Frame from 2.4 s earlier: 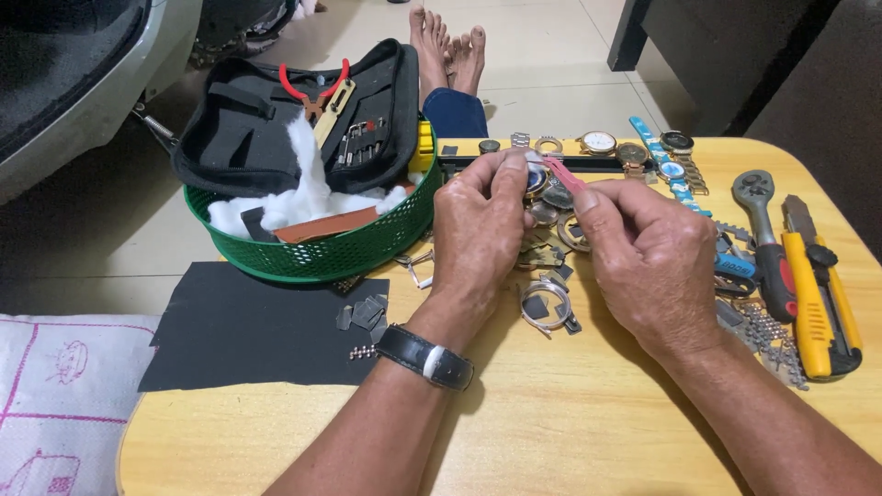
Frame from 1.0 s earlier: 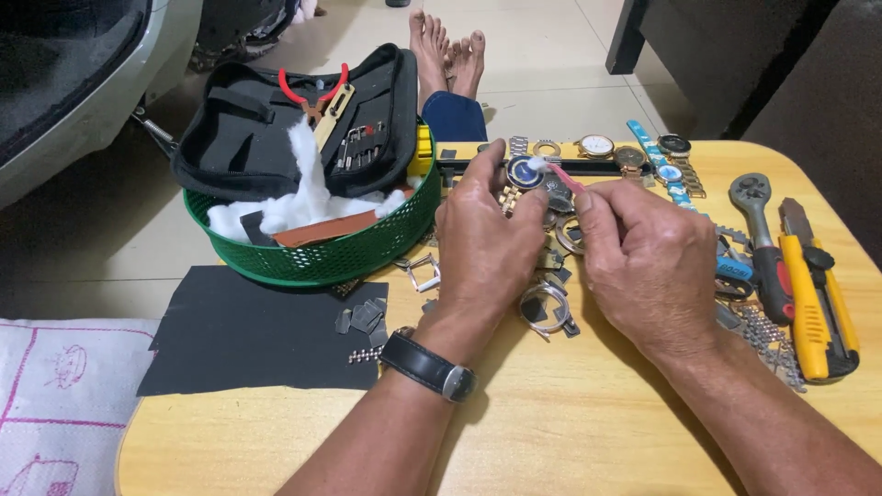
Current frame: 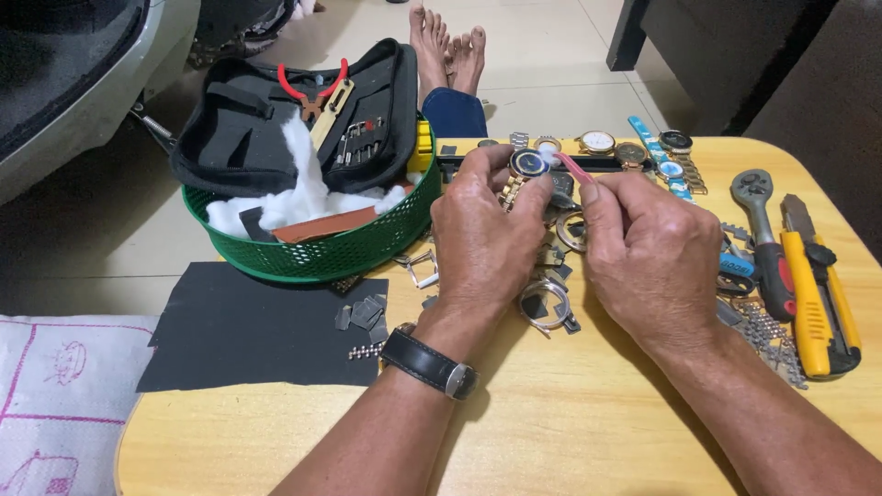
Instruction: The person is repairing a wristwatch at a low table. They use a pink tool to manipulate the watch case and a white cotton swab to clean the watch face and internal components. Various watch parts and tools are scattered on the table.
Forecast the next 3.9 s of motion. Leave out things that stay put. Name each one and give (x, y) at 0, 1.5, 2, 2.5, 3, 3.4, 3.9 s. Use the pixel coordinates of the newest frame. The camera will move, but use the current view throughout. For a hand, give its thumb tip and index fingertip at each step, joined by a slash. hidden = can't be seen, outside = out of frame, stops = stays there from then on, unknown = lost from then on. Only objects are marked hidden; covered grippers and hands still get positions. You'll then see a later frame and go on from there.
pink tweezers with cotton wad: (576, 171) (563, 174) (557, 174) (556, 175) (581, 169) (576, 169) (585, 165)
left hand: (538, 185)/(512, 151) (497, 153)/(519, 166) (504, 155)/(525, 166) (499, 155)/(529, 166) (520, 149)/(539, 145) (510, 154)/(525, 143) (520, 160)/(531, 153)
right hand: (595, 188)/(587, 195) (583, 197)/(576, 195) (577, 201)/(566, 180) (581, 200)/(567, 189) (599, 187)/(588, 191) stops

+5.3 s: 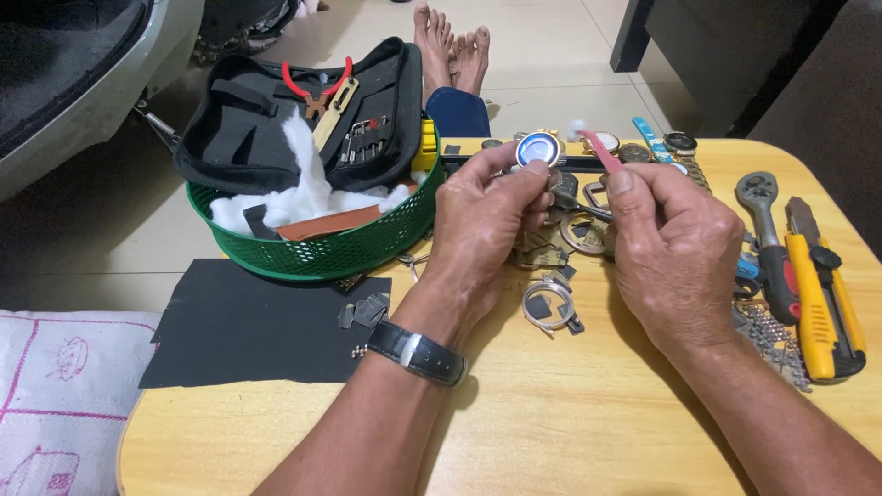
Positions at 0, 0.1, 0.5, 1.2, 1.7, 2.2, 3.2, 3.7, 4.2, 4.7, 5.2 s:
gold wristwatch with dark blue dial: (537, 152) (539, 153) (556, 163) (559, 162) (554, 162) (528, 157) (529, 166) (527, 173) (530, 173) (535, 174) (541, 167)
pink tweezers with cotton wad: (604, 154) (602, 155) (592, 162) (595, 159) (583, 167) (581, 170) (574, 171) (564, 175) (564, 172) (571, 169) (583, 172)
left hand: (543, 172)/(533, 144) (546, 174)/(534, 147) (555, 186)/(546, 163) (554, 183)/(545, 158) (551, 184)/(547, 158) (529, 176)/(500, 131) (527, 153)/(530, 151) (514, 154)/(530, 165) (518, 153)/(533, 164) (518, 152)/(545, 166) (540, 167)/(536, 149)
right hand: (620, 178)/(609, 180) (619, 179)/(607, 182) (609, 184)/(597, 189) (613, 182)/(604, 181) (600, 186)/(589, 184) (597, 189)/(585, 184) (595, 192)/(586, 187) (587, 199)/(574, 181) (589, 195)/(576, 179) (599, 193)/(587, 187) (601, 195)/(588, 207)

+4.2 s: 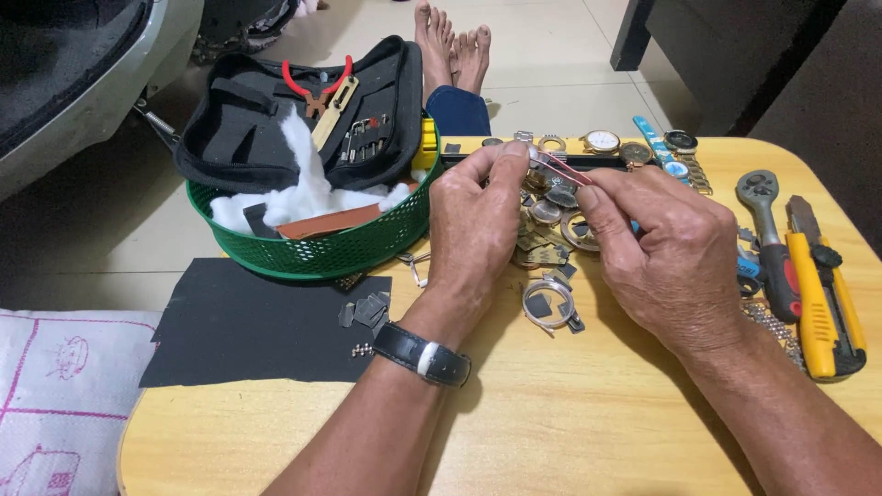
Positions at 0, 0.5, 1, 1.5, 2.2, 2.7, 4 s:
pink tweezers with cotton wad: (565, 169) (572, 167) (585, 170) (578, 170) (571, 171) (571, 170) (578, 165)
left hand: (519, 150)/(534, 162) (519, 149)/(546, 164) (541, 164)/(537, 147) (528, 156)/(526, 149) (517, 155)/(522, 157) (518, 154)/(539, 168) (528, 163)/(500, 111)
right hand: (590, 193)/(578, 177) (601, 190)/(589, 185) (602, 193)/(589, 205) (599, 192)/(588, 204) (591, 198)/(580, 186) (594, 198)/(580, 185) (599, 187)/(590, 186)

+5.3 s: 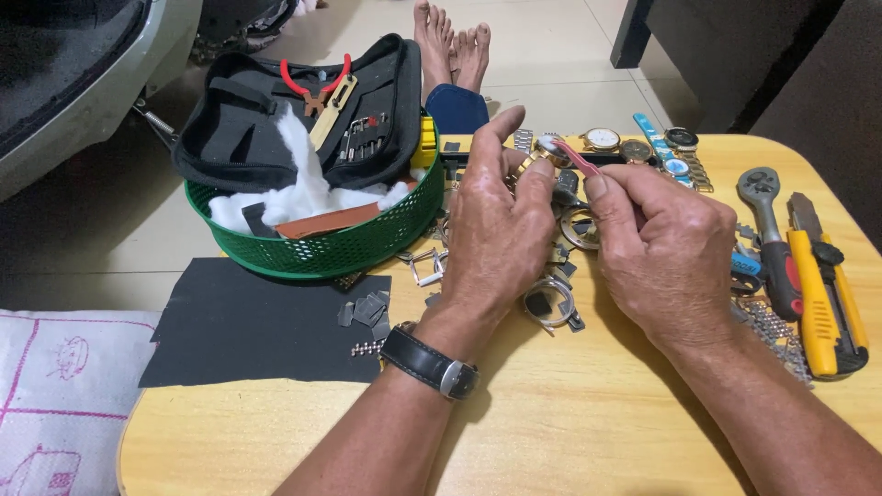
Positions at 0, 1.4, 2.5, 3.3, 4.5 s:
gold wristwatch with dark blue dial: (546, 154) (532, 162) (559, 146) (547, 158) (529, 169)
pink tweezers with cotton wad: (579, 160) (567, 167) (607, 153) (574, 169) (564, 178)
left hand: (541, 167)/(515, 106) (520, 160)/(497, 134) (552, 169)/(524, 122) (547, 180)/(523, 103) (536, 179)/(487, 116)
right hand: (600, 182)/(590, 181) (592, 189)/(578, 179) (625, 171)/(615, 177) (595, 187)/(585, 185) (588, 195)/(578, 195)

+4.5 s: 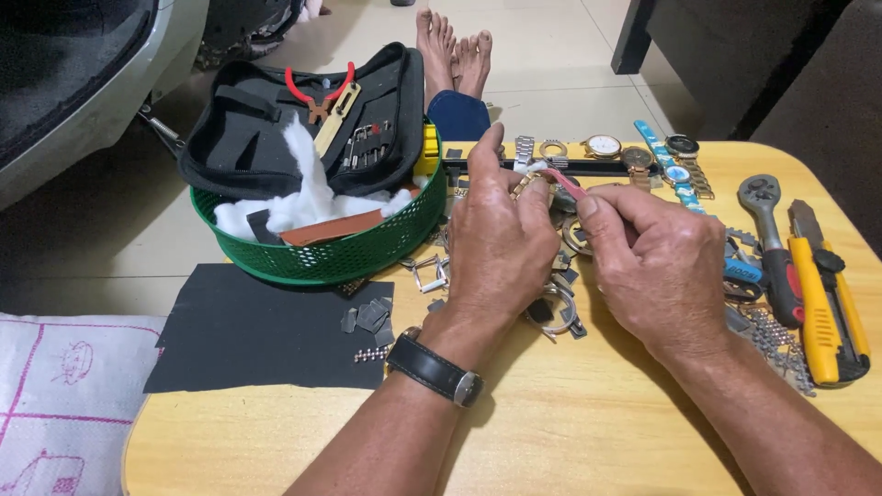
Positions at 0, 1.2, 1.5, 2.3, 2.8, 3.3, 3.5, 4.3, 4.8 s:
gold wristwatch with dark blue dial: (533, 176) (521, 162) (523, 161) (536, 165) (534, 166) (540, 155) (548, 155) (567, 172) (555, 170)
pink tweezers with cotton wad: (568, 185) (575, 181) (583, 179) (576, 183) (570, 186) (595, 174) (600, 171) (599, 176) (585, 178)
left hand: (540, 185)/(492, 124) (514, 175)/(471, 132) (516, 175)/(472, 132) (525, 173)/(490, 140) (532, 175)/(493, 125) (524, 171)/(491, 133) (530, 172)/(494, 124) (554, 194)/(533, 117) (548, 188)/(521, 119)
right hand: (592, 202)/(583, 202) (600, 200)/(594, 200) (605, 196)/(597, 199) (608, 191)/(585, 205) (605, 192)/(582, 207) (626, 183)/(602, 193) (630, 182)/(605, 191) (628, 180)/(606, 191) (615, 182)/(598, 202)

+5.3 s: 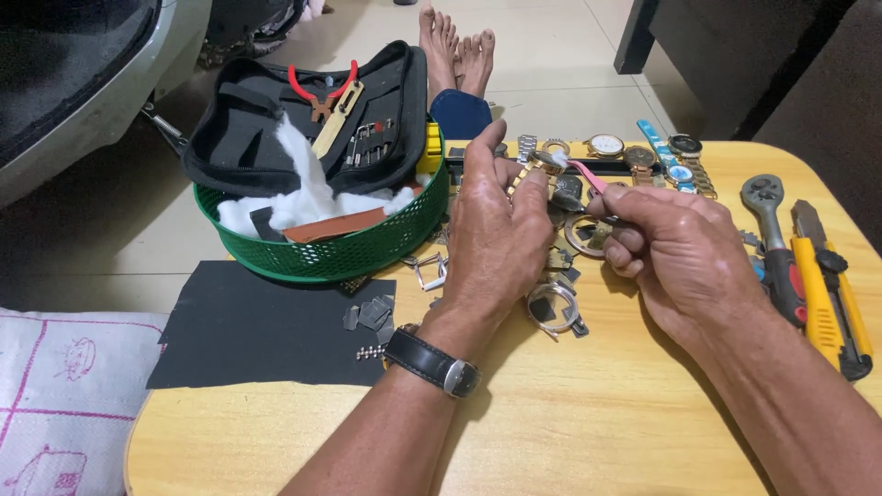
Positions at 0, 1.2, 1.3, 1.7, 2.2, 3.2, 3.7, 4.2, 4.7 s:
gold wristwatch with dark blue dial: (542, 163) (546, 157) (548, 158) (565, 167) (543, 159) (548, 167) (561, 165) (542, 150) (540, 153)
left hand: (535, 176)/(495, 120) (537, 172)/(499, 112) (537, 173)/(500, 114) (557, 185)/(522, 118) (537, 171)/(497, 111) (548, 178)/(508, 116) (553, 187)/(523, 110) (534, 170)/(494, 107) (532, 170)/(494, 112)
right hand: (617, 184)/(600, 203) (613, 191)/(603, 203) (611, 192)/(600, 204) (611, 193)/(600, 198) (613, 193)/(602, 203) (596, 201)/(591, 223) (609, 197)/(603, 220) (606, 198)/(600, 222) (598, 198)/(592, 222)

